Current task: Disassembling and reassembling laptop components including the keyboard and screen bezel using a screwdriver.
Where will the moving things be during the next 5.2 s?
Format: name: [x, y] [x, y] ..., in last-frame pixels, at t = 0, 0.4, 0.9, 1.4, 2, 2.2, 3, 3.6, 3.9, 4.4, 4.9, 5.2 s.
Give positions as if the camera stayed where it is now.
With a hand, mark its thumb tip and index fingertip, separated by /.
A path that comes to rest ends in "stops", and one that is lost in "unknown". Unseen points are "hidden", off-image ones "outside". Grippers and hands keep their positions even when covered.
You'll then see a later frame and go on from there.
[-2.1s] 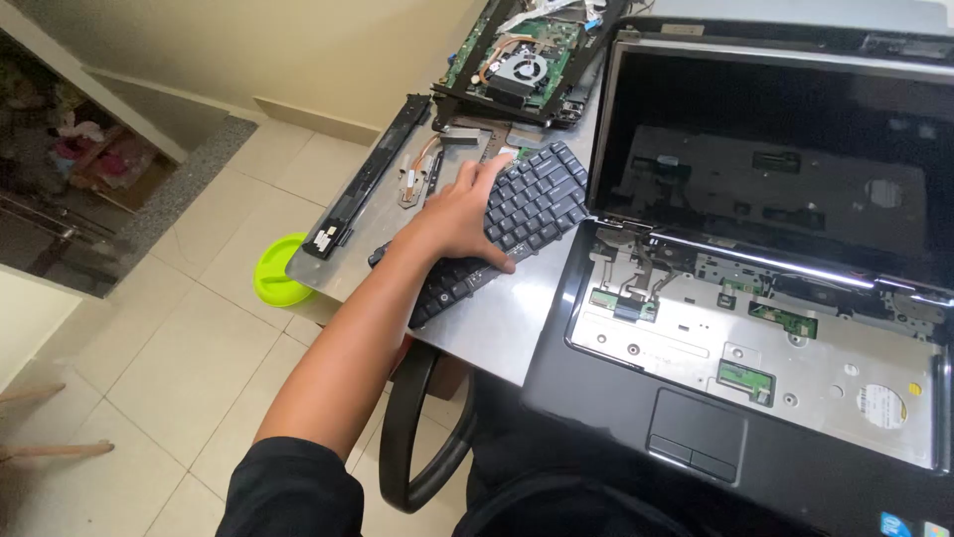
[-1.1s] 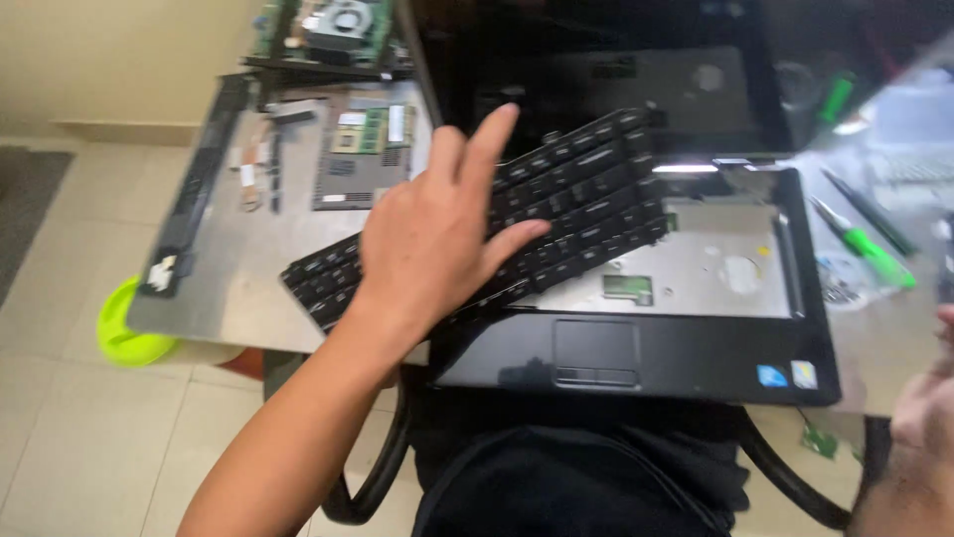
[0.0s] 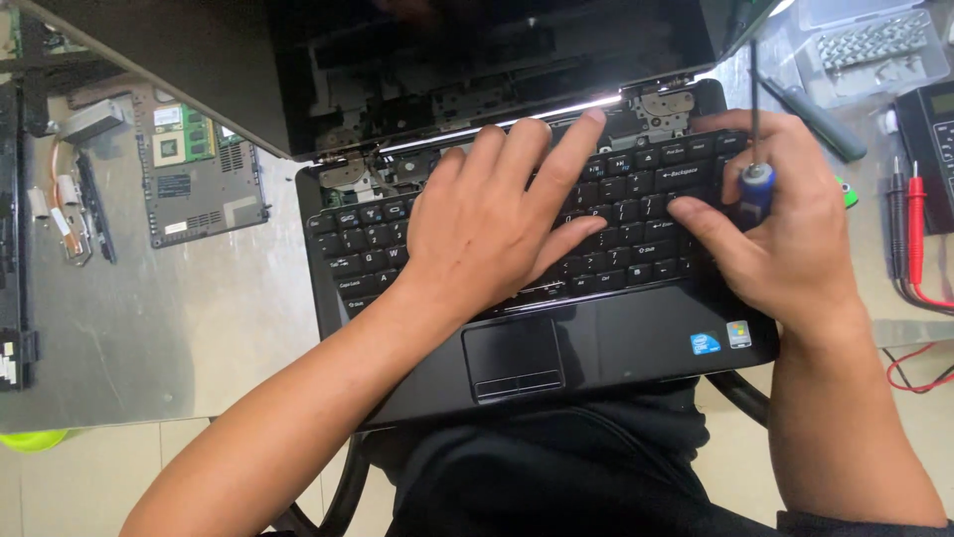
blue-handled screwdriver: [757, 179] [711, 185] [700, 193] [714, 175] [566, 244] [569, 248] [722, 239] outside outside outside outside outside
tiny screw: hidden hidden hidden hidden hidden hidden hidden hidden hidden hidden [863, 176] [786, 187]
left hand: [604, 219]/[592, 115] [551, 262]/[548, 168] [550, 331]/[550, 216] [523, 316]/[497, 211] [468, 311]/[428, 215] [468, 310]/[426, 213] [502, 316]/[496, 232] [517, 313]/[513, 236] [525, 312]/[520, 235] [530, 306]/[520, 231] [526, 304]/[520, 232] [519, 290]/[515, 228]
right hand: [681, 197]/[733, 197] [659, 198]/[705, 182] [648, 214]/[690, 192] [660, 204]/[682, 141] [540, 256]/[568, 237] [548, 267]/[566, 233] [670, 241]/[700, 245] outside outside outside outside outside

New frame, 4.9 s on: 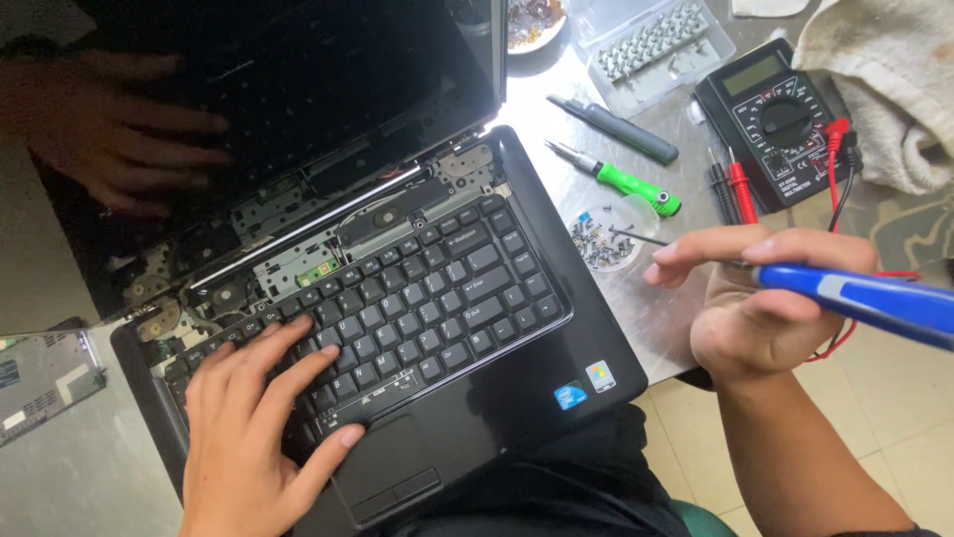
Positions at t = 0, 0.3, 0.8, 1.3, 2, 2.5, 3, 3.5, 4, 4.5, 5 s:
blue-handled screwdriver: [790, 279] [788, 254] [443, 245] [434, 230] [436, 304] [453, 214] [439, 205] [483, 156] [493, 149] [512, 149] [472, 85]
tiny screw: [611, 231] [564, 244] [435, 278] [322, 307] hidden hidden hidden hidden hidden hidden [376, 218]
left hand: [356, 427]/[331, 351] [337, 420]/[319, 352] [276, 333]/[281, 305] [270, 313]/[260, 272] [305, 331]/[281, 261] [341, 345]/[342, 332] [352, 346]/[341, 336] [356, 379]/[343, 334] [356, 382]/[346, 337] stops
right hand: [808, 300]/[777, 246] [836, 268]/[780, 221] [433, 257]/[456, 224] [420, 235]/[453, 223] [419, 314]/[420, 282] [417, 251]/[466, 190] [389, 238]/[439, 184] [419, 186]/[446, 190] [413, 197]/[422, 207] [416, 200]/[429, 206] [404, 182]/[437, 166]

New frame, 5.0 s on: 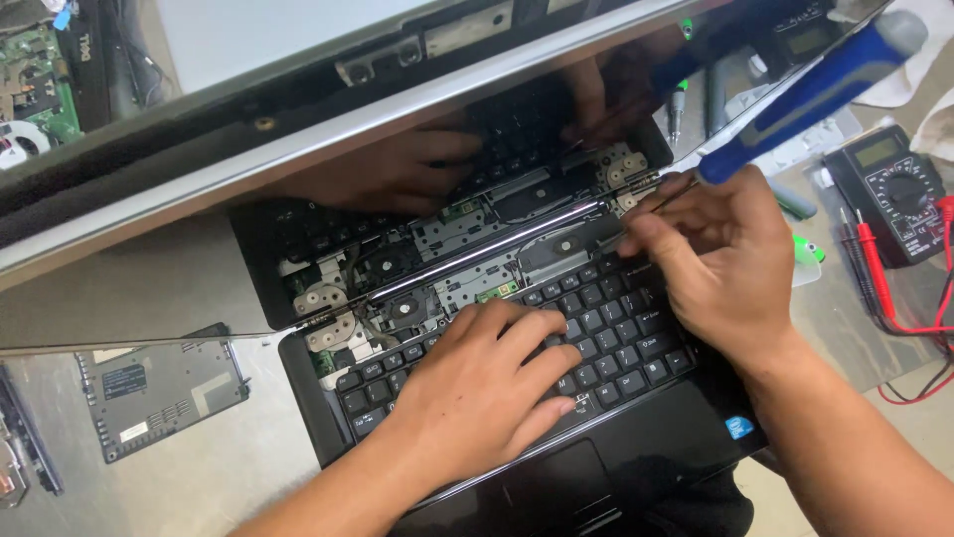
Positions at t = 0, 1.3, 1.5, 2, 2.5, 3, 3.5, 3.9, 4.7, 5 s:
blue-handled screwdriver: [753, 139] [728, 178] [741, 185] [750, 194] [733, 197] [731, 189] [728, 185] [938, 201] outside outside
tiny screw: [599, 246] [597, 246] [596, 247] [596, 250] [596, 261] [600, 265] [610, 286] hidden hidden hidden
left hand: [567, 406]/[568, 358] [566, 405]/[567, 358] [567, 406]/[568, 358] [567, 409]/[568, 361] [566, 412]/[566, 363] [564, 412]/[566, 365] [565, 414]/[568, 370] [572, 413]/[573, 362] [607, 419]/[597, 346] [606, 407]/[599, 343]
right hand: [632, 216]/[692, 205] [629, 239]/[682, 196] [620, 245]/[689, 169] [640, 217]/[902, 144] [789, 177]/[893, 147] [749, 171]/[861, 116] [787, 154]/[834, 109] [897, 206]/outside outside outside

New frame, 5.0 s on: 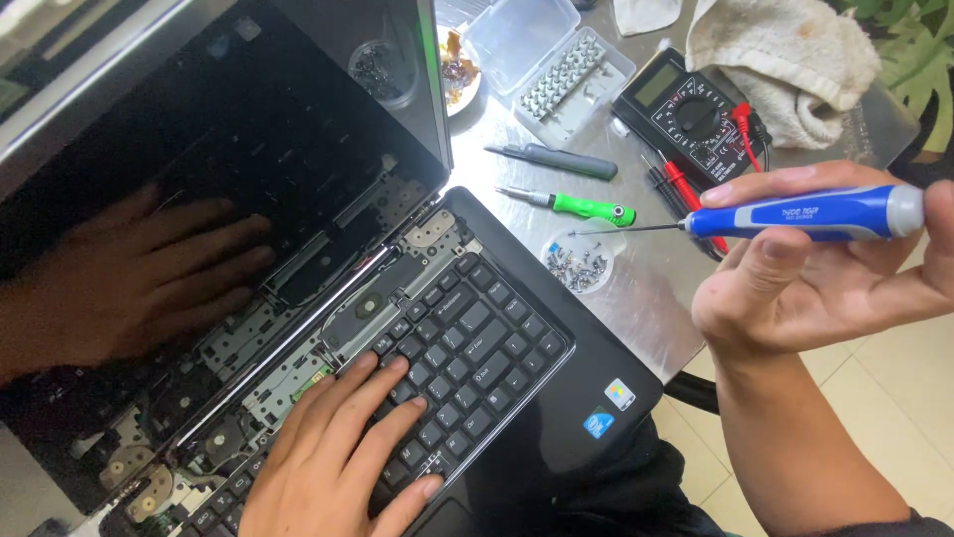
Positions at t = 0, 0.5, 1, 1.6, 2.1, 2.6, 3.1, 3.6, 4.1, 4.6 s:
blue-handled screwdriver: [748, 221] [751, 237] [573, 392] [532, 408] [484, 369] [453, 343] [333, 426] outside outside outside
tiny screw: [574, 233] [559, 248] [396, 422] [372, 444] [344, 418] [324, 400] [228, 464] outside outside outside
left hand: [441, 473]/[422, 403] [432, 482]/[417, 413] [340, 502]/[332, 465] [346, 481]/[320, 473] [409, 506]/[392, 448] [418, 519]/[398, 460] [419, 520]/[396, 470] [421, 526]/[394, 472] [418, 527]/[404, 454] [411, 525]/[394, 464]
right hand: [797, 232]/[937, 192] [828, 251]/[925, 225] [667, 445]/[644, 321] [624, 472]/[600, 346] unknown

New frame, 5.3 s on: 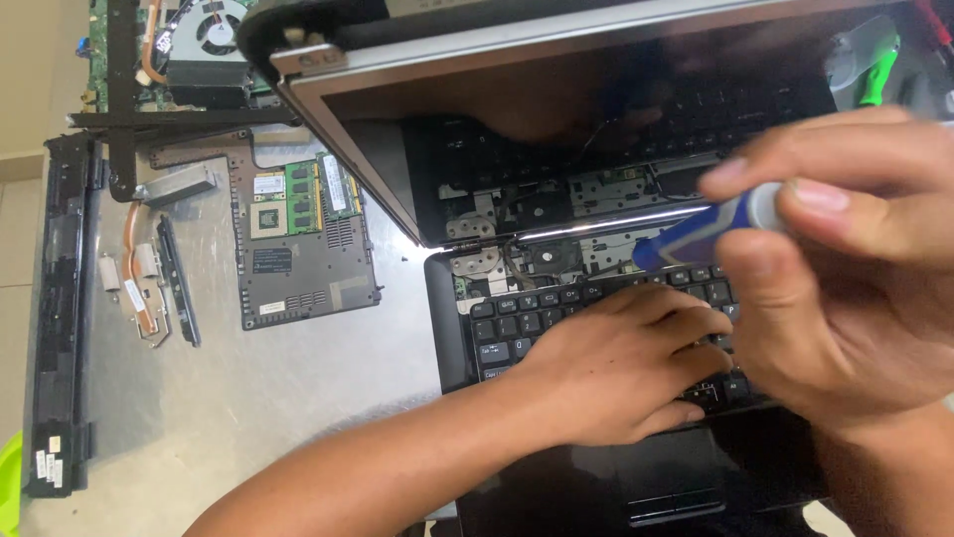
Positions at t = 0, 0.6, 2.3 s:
blue-handled screwdriver: [689, 237] [683, 241] outside
left hand: [699, 424]/[717, 367] [699, 421]/[721, 363] [720, 432]/[738, 380]
right hand: [755, 236]/[808, 203] [750, 249]/[790, 215] outside

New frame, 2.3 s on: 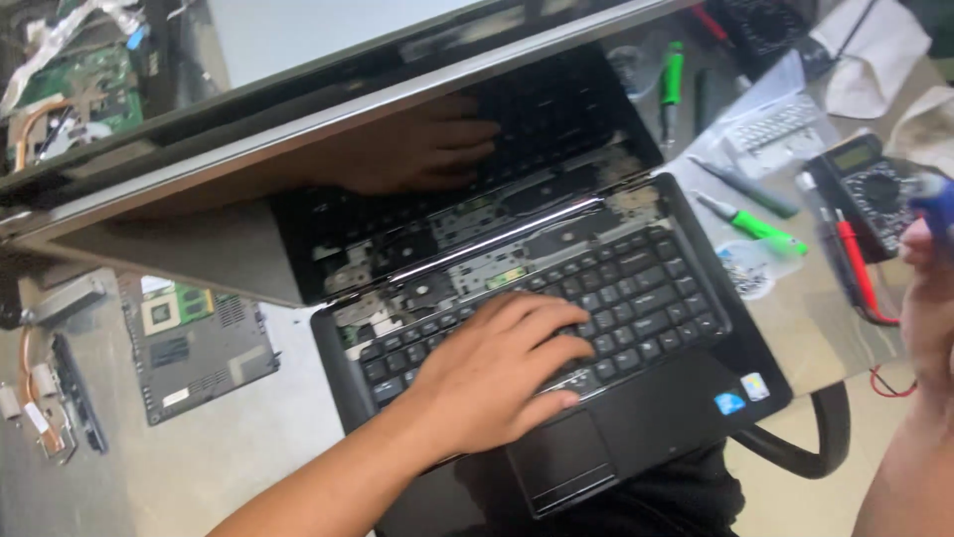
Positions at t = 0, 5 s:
blue-handled screwdriver: [936, 209] [694, 182]
left hand: [577, 402]/[582, 353] [314, 319]/[301, 315]
right hand: [952, 266]/[928, 218] [655, 179]/[655, 162]

